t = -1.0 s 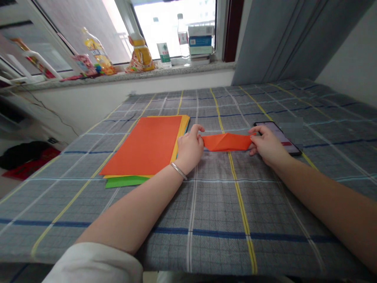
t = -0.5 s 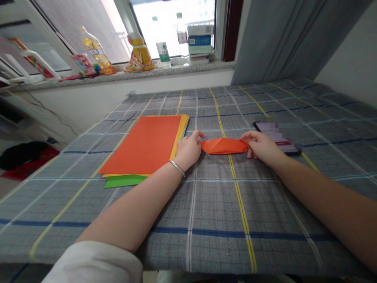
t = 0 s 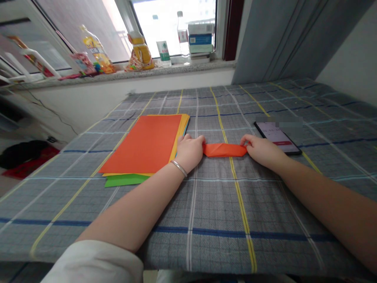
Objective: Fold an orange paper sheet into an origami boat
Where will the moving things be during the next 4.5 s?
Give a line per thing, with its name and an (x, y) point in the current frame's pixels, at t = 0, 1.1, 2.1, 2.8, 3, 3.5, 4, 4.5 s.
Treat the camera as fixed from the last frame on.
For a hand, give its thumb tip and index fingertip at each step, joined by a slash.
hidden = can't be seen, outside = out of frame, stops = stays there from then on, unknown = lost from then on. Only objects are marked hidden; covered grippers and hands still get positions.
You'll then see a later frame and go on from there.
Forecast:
orange origami paper boat: (224, 150) (228, 143) (227, 148) (226, 149) stops
left hand: (200, 145)/(203, 145) (217, 147)/(227, 136) (224, 170)/(227, 148) (221, 173)/(224, 153) (222, 172)/(224, 154) (212, 167)/(217, 157) (208, 161)/(209, 160) (219, 172)/(222, 154)
right hand: (248, 146)/(242, 146) (249, 140)/(245, 138) (234, 162)/(223, 153) (235, 173)/(225, 154) (235, 172)/(224, 155) (241, 173)/(233, 155) (245, 163)/(242, 156) (232, 172)/(223, 155)

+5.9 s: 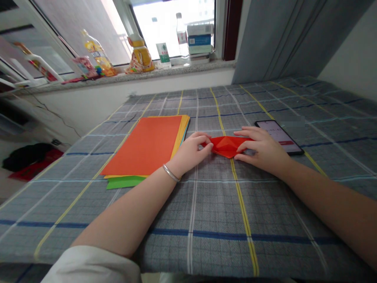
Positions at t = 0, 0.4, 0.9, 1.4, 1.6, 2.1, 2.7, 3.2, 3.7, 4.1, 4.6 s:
orange origami paper boat: (226, 146) (227, 149) (228, 141) (230, 137) (227, 138) (226, 141) (228, 138) stops
left hand: (211, 146)/(211, 149) (217, 152)/(214, 152) (211, 148)/(211, 145) (230, 153)/(223, 125) (233, 150)/(226, 131) (227, 141)/(222, 134) (228, 139)/(233, 137) (227, 139)/(231, 135) (227, 140)/(230, 136) (224, 139)/(227, 137) (222, 138)/(225, 138)
right hand: (236, 155)/(238, 154) (237, 156)/(235, 152) (240, 147)/(239, 145) (237, 140)/(236, 133) (231, 141)/(231, 138) (233, 138)/(233, 138) (235, 140)/(224, 137) (236, 140)/(228, 137) (235, 141)/(227, 137) (235, 136)/(227, 137) (238, 135)/(229, 137)

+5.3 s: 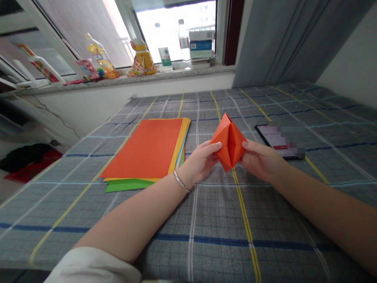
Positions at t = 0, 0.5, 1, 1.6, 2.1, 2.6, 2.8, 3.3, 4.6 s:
orange origami paper boat: (229, 142) (233, 132) (226, 144) (232, 145) (230, 144) (231, 146) (229, 137) (227, 139) (227, 142)
left hand: (224, 144)/(228, 142) (221, 141)/(223, 136) (208, 139)/(206, 130) (211, 142)/(214, 133) (207, 144)/(209, 145) (208, 144)/(212, 127) (203, 140)/(203, 126) (208, 145)/(212, 135) (205, 143)/(207, 142)
right hand: (239, 142)/(228, 140) (240, 138)/(233, 134) (233, 153)/(234, 152) (257, 136)/(248, 129) (255, 140)/(252, 141) (254, 143)/(249, 141) (256, 138)/(254, 138) (238, 153)/(238, 151) (250, 141)/(244, 140)

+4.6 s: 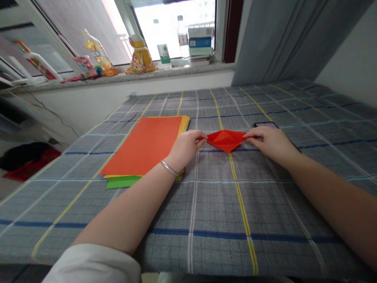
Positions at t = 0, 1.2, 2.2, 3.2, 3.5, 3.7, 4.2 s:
orange origami paper boat: (226, 140) (224, 140) (242, 120) (246, 116) stops
left hand: (205, 141)/(206, 140) (196, 136)/(201, 125) (211, 154)/(214, 150) (212, 153)/(214, 150) (212, 153)/(214, 150) (212, 153)/(214, 150) (205, 146)/(208, 138)
right hand: (249, 138)/(243, 138) (247, 139)/(246, 140) (253, 122)/(256, 125) (252, 122)/(255, 122) (253, 124)/(255, 115) (251, 124)/(254, 117) (250, 122)/(253, 112)

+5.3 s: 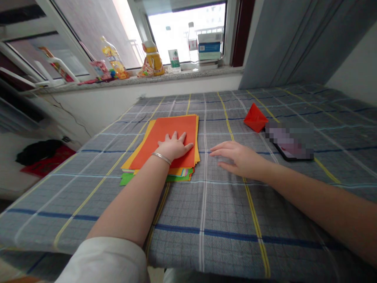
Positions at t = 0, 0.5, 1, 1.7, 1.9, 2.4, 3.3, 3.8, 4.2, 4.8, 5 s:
orange paper sheet: (168, 139) (168, 139) (170, 135) (170, 135) (167, 138) (195, 142) (227, 152) (232, 158) (240, 145) stops
left hand: (194, 143)/(185, 133) (191, 140)/(188, 137) (185, 157)/(184, 153) (185, 147)/(184, 151) (187, 134)/(187, 138) (222, 153)/(224, 149) (198, 157)/(213, 150) (202, 175)/(215, 154) (207, 173)/(219, 155) (213, 145)/(211, 148) (211, 148)/(206, 152)
right hand: (218, 164)/(209, 158) (192, 167)/(191, 168) (195, 157)/(193, 162) (193, 156)/(193, 143) (191, 160)/(195, 134) (213, 150)/(211, 140) (258, 168)/(247, 166) (259, 169)/(248, 167) (261, 156)/(257, 149) (259, 149)/(259, 152) (259, 149)/(263, 153)

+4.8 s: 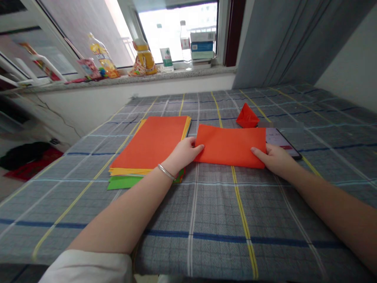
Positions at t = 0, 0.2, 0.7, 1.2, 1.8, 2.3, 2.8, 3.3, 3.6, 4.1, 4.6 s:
orange paper sheet: (230, 148) (230, 148) (229, 149) (230, 153) (231, 154) (229, 158) stops
left hand: (205, 146)/(203, 149) (203, 149)/(198, 153) (205, 148)/(204, 144) (206, 149)/(201, 142) (206, 142)/(202, 141) (204, 146)/(198, 143) (205, 144)/(203, 136) stops
right hand: (251, 150)/(251, 152) (251, 149)/(255, 153) (246, 148)/(251, 148) (246, 149)/(246, 146) (253, 151)/(248, 141) (249, 144)/(250, 141) (248, 147)/(249, 134) (248, 146)/(248, 133) (250, 143)/(250, 136) (253, 139)/(252, 140) (254, 138)/(251, 136)

